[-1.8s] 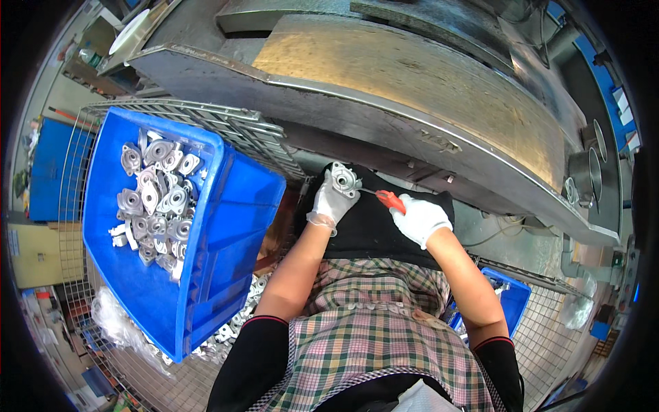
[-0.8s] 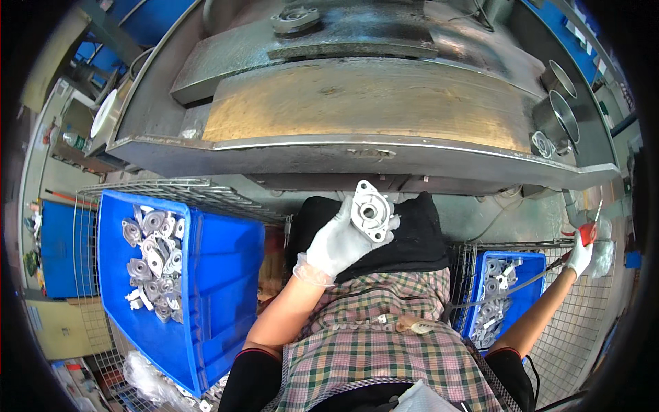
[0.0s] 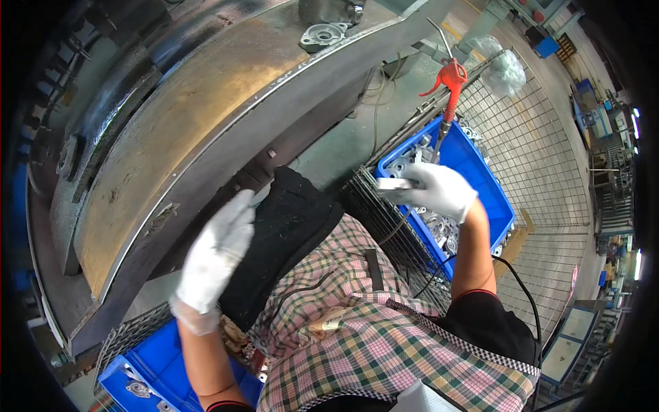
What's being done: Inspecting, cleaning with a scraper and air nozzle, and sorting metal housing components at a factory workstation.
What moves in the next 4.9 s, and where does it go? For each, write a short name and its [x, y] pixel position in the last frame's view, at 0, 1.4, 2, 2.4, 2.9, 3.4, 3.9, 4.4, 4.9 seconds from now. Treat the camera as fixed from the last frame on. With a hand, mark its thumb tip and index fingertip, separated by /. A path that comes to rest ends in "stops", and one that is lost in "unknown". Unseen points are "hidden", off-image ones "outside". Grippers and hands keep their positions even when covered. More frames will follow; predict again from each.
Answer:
red air blow gun: [452, 77] [452, 77] [452, 77] [452, 77] [454, 75] [437, 48] [91, 144] [79, 175] [144, 88]
oval metal housing: [68, 157] [71, 151] [88, 172] [132, 179] stops
oval metal housing: hidden hidden [171, 347] [127, 383] [81, 282] [110, 210] [112, 209] [112, 210] [71, 163]
left hand: [249, 234]/[244, 198] [165, 370]/[166, 364] [176, 355]/[170, 352] [130, 387]/[126, 386] [69, 264]/[76, 261] [113, 225]/[111, 211] [114, 227]/[108, 222] [120, 232]/[114, 225] [70, 183]/[68, 176]
right hand: [403, 196]/[411, 188] [79, 139]/[81, 130] [113, 138]/[104, 133] [204, 117]/[188, 108] [466, 68]/[482, 70] [428, 59]/[430, 50] [116, 134]/[122, 127] [100, 165]/[103, 158] [164, 101]/[168, 82]

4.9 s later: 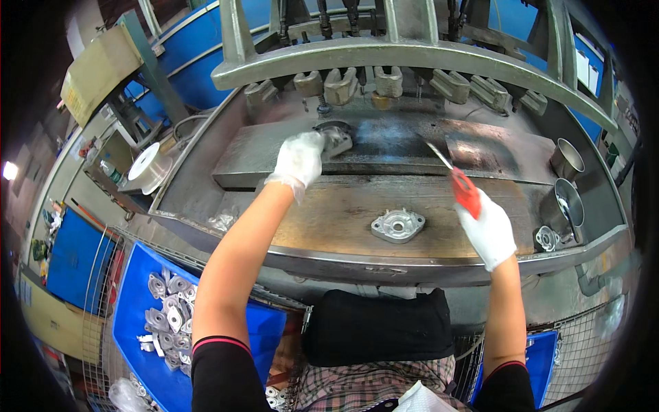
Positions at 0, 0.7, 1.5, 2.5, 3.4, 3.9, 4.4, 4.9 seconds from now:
red air blow gun: [465, 193] [518, 222] [522, 225] [448, 293] [373, 315] [375, 311] [373, 315] [355, 302]
oval metal housing: [397, 226] [397, 226] [406, 224] [337, 299] stops
left hand: [318, 152]/[319, 145] [319, 135]/[319, 130] [403, 241]/[396, 209] [323, 286]/[335, 289] [320, 292]/[332, 292] [320, 292]/[332, 292] [321, 292]/[333, 292] [325, 300]/[334, 289]
right hand: [459, 207]/[466, 194] [503, 232]/[503, 228] [503, 228]/[501, 219] [442, 309]/[442, 298] [378, 327]/[387, 327] [381, 322]/[389, 324] [378, 326]/[387, 328] [361, 315]/[371, 316]

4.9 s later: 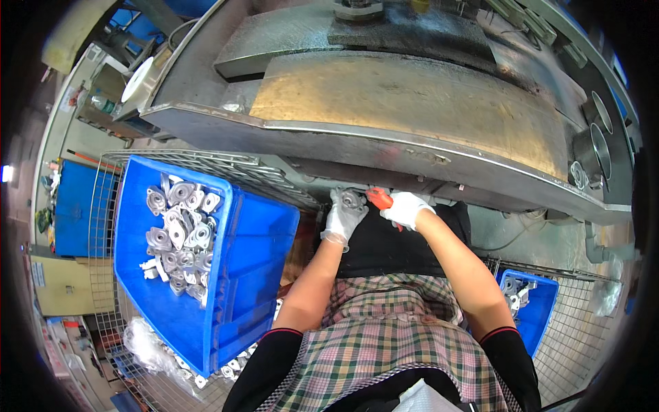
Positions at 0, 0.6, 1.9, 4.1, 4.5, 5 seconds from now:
red air blow gun: [379, 199] [374, 198] [375, 198] [399, 222] [559, 225] [589, 269]
oval metal housing: [351, 200] [351, 200] [352, 201] [349, 202] [396, 194] [414, 102]
left hand: [338, 199]/[349, 187] [332, 193]/[351, 189] [342, 202]/[353, 189] [330, 191]/[350, 190] [376, 184]/[397, 158] [424, 117]/[420, 85]
right hand: [383, 216]/[392, 218] [379, 213]/[386, 212] [379, 214]/[386, 213] [401, 238]/[410, 233] [544, 232]/[543, 221] [584, 262]/[590, 264]

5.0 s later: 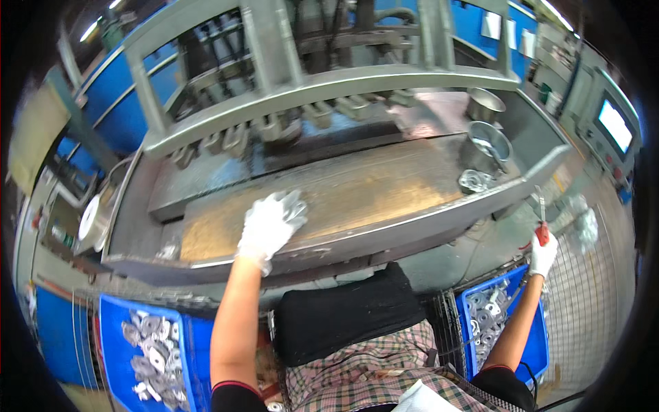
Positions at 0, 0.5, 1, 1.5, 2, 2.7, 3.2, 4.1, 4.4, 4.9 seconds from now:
oval metal housing: [293, 211] [296, 208] [297, 209] [299, 210] [303, 207] [306, 206] [307, 206] [312, 203] [312, 204] [283, 202]
dark-handled brush: [492, 156] [497, 156] [501, 154] [506, 154] [500, 153] [377, 81] [356, 98] [307, 125] [292, 134] [235, 156]
left hand: [303, 220]/[295, 195] [304, 211]/[297, 190] [304, 212]/[297, 192] [306, 215]/[297, 191] [311, 218]/[301, 191] [312, 217]/[302, 191] stops
right hand: [534, 234]/[543, 230] [492, 172]/[497, 155] [506, 148]/[507, 148] [519, 151]/[519, 147] [521, 153]/[518, 145] [402, 79]/[400, 78] [368, 95]/[368, 93] [307, 114]/[308, 116] [304, 128]/[308, 128] [242, 154]/[251, 150]

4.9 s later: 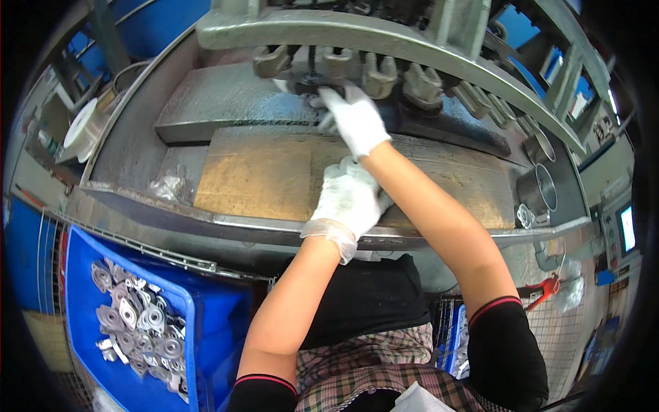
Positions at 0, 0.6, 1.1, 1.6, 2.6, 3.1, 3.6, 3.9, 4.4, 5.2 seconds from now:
red air blow gun: [548, 287] [548, 287] [548, 287] [548, 287] [542, 283] [560, 257] [371, 284] [355, 283] [346, 283] [351, 276]
oval metal housing: [355, 167] [375, 181] [397, 163] [426, 160] [400, 181] [343, 283] [305, 274] stops
dark-handled brush: [307, 89] [515, 161] [547, 204] [547, 204] [547, 204] [547, 204] hidden hidden hidden hidden
left hand: [389, 192]/[378, 173] [383, 197]/[375, 156] [403, 182]/[403, 140] [420, 184]/[423, 132] [416, 194]/[399, 153] [317, 268]/[348, 265] [285, 267]/[303, 262] stops
right hand: [324, 91]/[329, 90] [530, 183]/[530, 170] [558, 220]/[562, 210] [578, 248]/[579, 236] [536, 290]/[537, 284] [557, 266]/[543, 258] [373, 300]/[375, 284] [360, 297]/[365, 286] [352, 297]/[359, 287] [357, 290]/[365, 281]

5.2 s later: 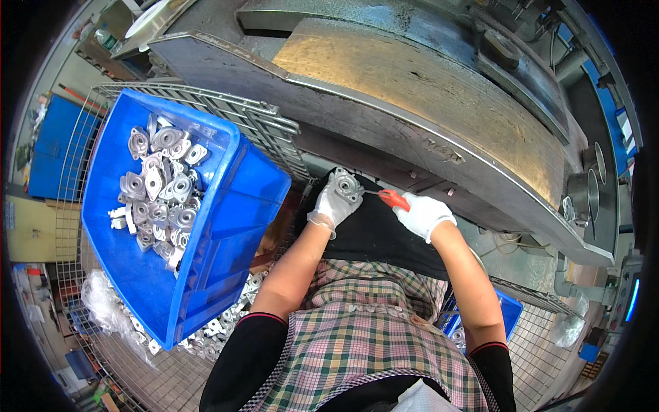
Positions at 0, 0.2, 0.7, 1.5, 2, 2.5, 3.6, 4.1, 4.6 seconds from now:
red air blow gun: [393, 199] [392, 199] [389, 203] [383, 192] [375, 183] [380, 181] [373, 184] [376, 191] [389, 214]
right hand: [397, 209]/[406, 206] [397, 210]/[405, 205] [392, 214]/[401, 207] [385, 203]/[395, 198] [377, 192]/[387, 189] [381, 190]/[391, 187] [374, 193]/[384, 189] [378, 200]/[388, 198] [392, 223]/[401, 218]

